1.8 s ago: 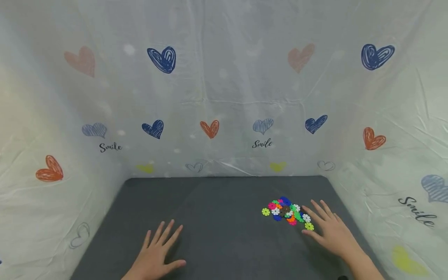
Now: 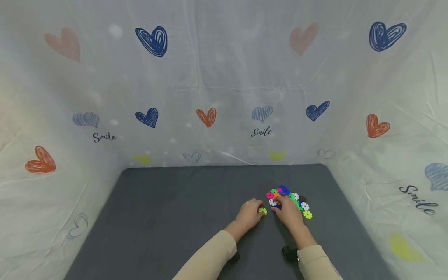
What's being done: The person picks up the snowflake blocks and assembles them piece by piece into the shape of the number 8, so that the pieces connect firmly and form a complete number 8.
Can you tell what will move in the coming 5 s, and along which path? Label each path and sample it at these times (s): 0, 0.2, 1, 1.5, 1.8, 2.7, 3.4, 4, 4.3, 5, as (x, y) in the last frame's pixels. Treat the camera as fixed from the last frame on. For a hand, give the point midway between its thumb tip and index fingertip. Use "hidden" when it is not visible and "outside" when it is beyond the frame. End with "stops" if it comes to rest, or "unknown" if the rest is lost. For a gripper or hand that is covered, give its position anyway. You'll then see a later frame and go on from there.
yellow-green snowflake block: (263, 212) (262, 213) (254, 224) (240, 210) (239, 215) (243, 215) (244, 215) (242, 210) (244, 212) (231, 212)
white snowflake block: (273, 202) (273, 202) (271, 204) (248, 209) (245, 212) (237, 211) (237, 215) (238, 213) (244, 217) (241, 207)
blue snowflake block: (276, 208) (276, 208) (276, 208) (276, 208) (276, 208) (277, 205) (261, 210) (248, 211) stops
left hand: (262, 211) (259, 211) (252, 224) (238, 211) (238, 214) (234, 212) (237, 217) (238, 217) (242, 215) (239, 210)
right hand: (271, 206) (271, 204) (270, 205) (247, 212) (244, 215) (276, 204) (258, 211) (245, 213) (246, 210) (249, 207)

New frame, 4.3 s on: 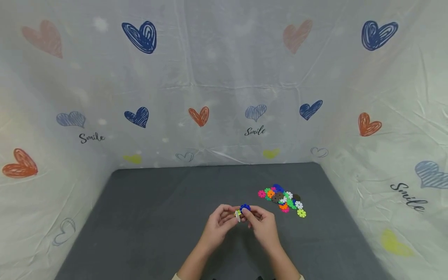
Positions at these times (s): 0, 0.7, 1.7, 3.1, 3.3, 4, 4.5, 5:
yellow-green snowflake block: (238, 213) (225, 215) (232, 230) (225, 226) (226, 225) (225, 227) stops
white snowflake block: (238, 219) (235, 209) (237, 220) (229, 218) (229, 217) (229, 218) stops
blue snowflake block: (245, 208) (244, 210) (240, 216) (233, 212) (234, 211) (234, 215) stops
orange snowflake block: (283, 206) (283, 206) (283, 206) (257, 206) (244, 211) (241, 213) stops
right hand: (241, 211) (243, 208) (242, 209) (258, 208) (245, 212) (241, 215) (239, 217) (239, 218)

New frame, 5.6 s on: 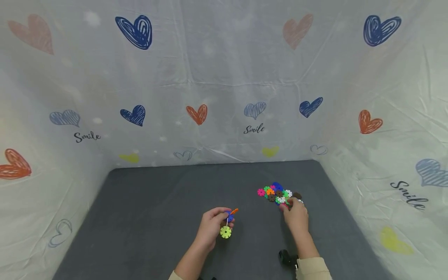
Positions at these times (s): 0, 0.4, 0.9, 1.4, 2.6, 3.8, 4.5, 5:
yellow-green snowflake block: (225, 232) (224, 231) (221, 230) (221, 231) (234, 247) (228, 244) stops
white snowflake block: (227, 222) (225, 222) (224, 222) (223, 222) (232, 237) (226, 234) stops
blue snowflake block: (230, 217) (229, 216) (228, 218) (227, 219) (232, 230) (226, 227) stops
orange snowflake block: (234, 211) (233, 210) (233, 211) (234, 213) (235, 222) (229, 220) stops
pink snowflake block: (283, 206) (283, 208) (254, 207) (241, 211) (239, 215) (233, 213) stops
right hand: (282, 204) (281, 209) (253, 205) (240, 209) (240, 212) (288, 203) (302, 210) (302, 214)

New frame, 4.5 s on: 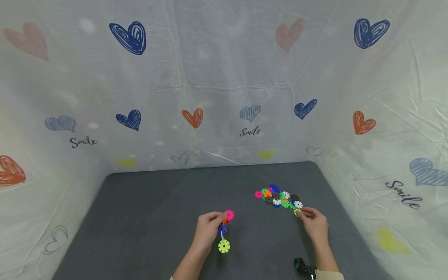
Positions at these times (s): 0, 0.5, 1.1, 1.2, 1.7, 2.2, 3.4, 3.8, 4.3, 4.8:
yellow-green snowflake block: (224, 246) (223, 246) (223, 248) (223, 247) (224, 247) (223, 248) (220, 247) (220, 248) (225, 252) (237, 250)
white snowflake block: (222, 236) (222, 236) (221, 238) (221, 237) (221, 237) (221, 238) (221, 237) (221, 238) (222, 242) (231, 242)
yellow-green snowflake block: (298, 212) (298, 212) (286, 213) (283, 211) (269, 207) (258, 208) (237, 217) (237, 218) (236, 218) (232, 215)
right hand: (299, 211) (299, 215) (288, 215) (285, 213) (270, 209) (259, 210) (237, 218) (236, 220) (236, 218) (248, 214)

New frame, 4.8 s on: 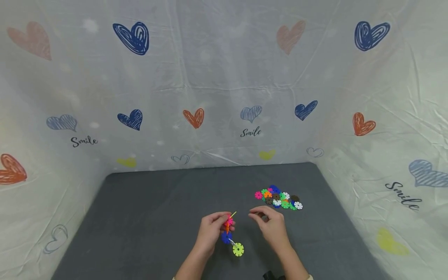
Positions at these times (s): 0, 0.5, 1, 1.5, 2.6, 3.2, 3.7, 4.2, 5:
yellow-green snowflake block: (238, 250) (233, 249) (231, 248) (230, 246) (230, 249) (228, 250) (229, 252) (226, 250) (223, 236)
pink snowflake block: (230, 222) (226, 220) (225, 219) (225, 218) (225, 220) (226, 222) (229, 224) (230, 224) (228, 212)
white snowflake block: (298, 205) (298, 205) (298, 206) (298, 205) (276, 206) (250, 211) (242, 213) stops
right hand: (248, 214) (276, 206) (294, 204) (298, 206) (276, 206) (249, 209) (241, 211) stops

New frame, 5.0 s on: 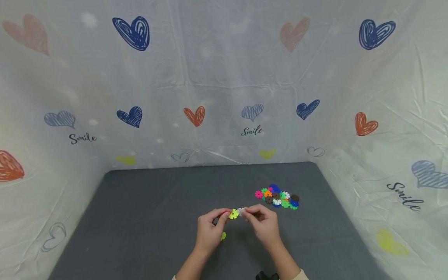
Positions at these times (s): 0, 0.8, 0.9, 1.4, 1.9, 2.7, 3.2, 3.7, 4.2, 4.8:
yellow-green snowflake block: (223, 236) (234, 244) (237, 245) (243, 253) (243, 243) (240, 243) (240, 244) (241, 245) (238, 250) (238, 254)
white snowflake block: hidden (229, 237) (232, 238) (236, 248) (235, 242) (232, 241) (232, 241) (232, 242) (230, 246) (229, 249)
blue snowflake block: hidden (227, 231) (228, 232) (231, 244) (229, 240) (226, 239) (225, 240) (226, 241) (224, 242) (224, 245)
orange snowflake block: hidden (228, 224) (229, 224) (231, 236) (226, 232) (223, 232) stops
pink snowflake block: (228, 212) (231, 217) (231, 217) (233, 228) (224, 225) (221, 224) (221, 224) (222, 224) stops
yellow-green snowflake block: (234, 214) (236, 212) (237, 212) (235, 220) (224, 217) (222, 216) (222, 216) (223, 216) (224, 217) (227, 219)
white snowflake block: (242, 212) (242, 208) (242, 208) (240, 213) (227, 209) (224, 208) (225, 208) (226, 208) (228, 210) (231, 213)
brown snowflake block: (295, 198) (295, 198) (295, 198) (295, 198) (295, 198) (295, 198) (290, 198) (270, 201) (254, 205) (241, 212)
left hand: (230, 213) (230, 208) (229, 208) (236, 213) (223, 209) (221, 209) (221, 209) (222, 209) (224, 210) (227, 212)
right hand: (242, 213) (244, 206) (244, 206) (242, 211) (279, 200) (296, 198) (290, 199) (269, 202) (254, 206) (240, 212)

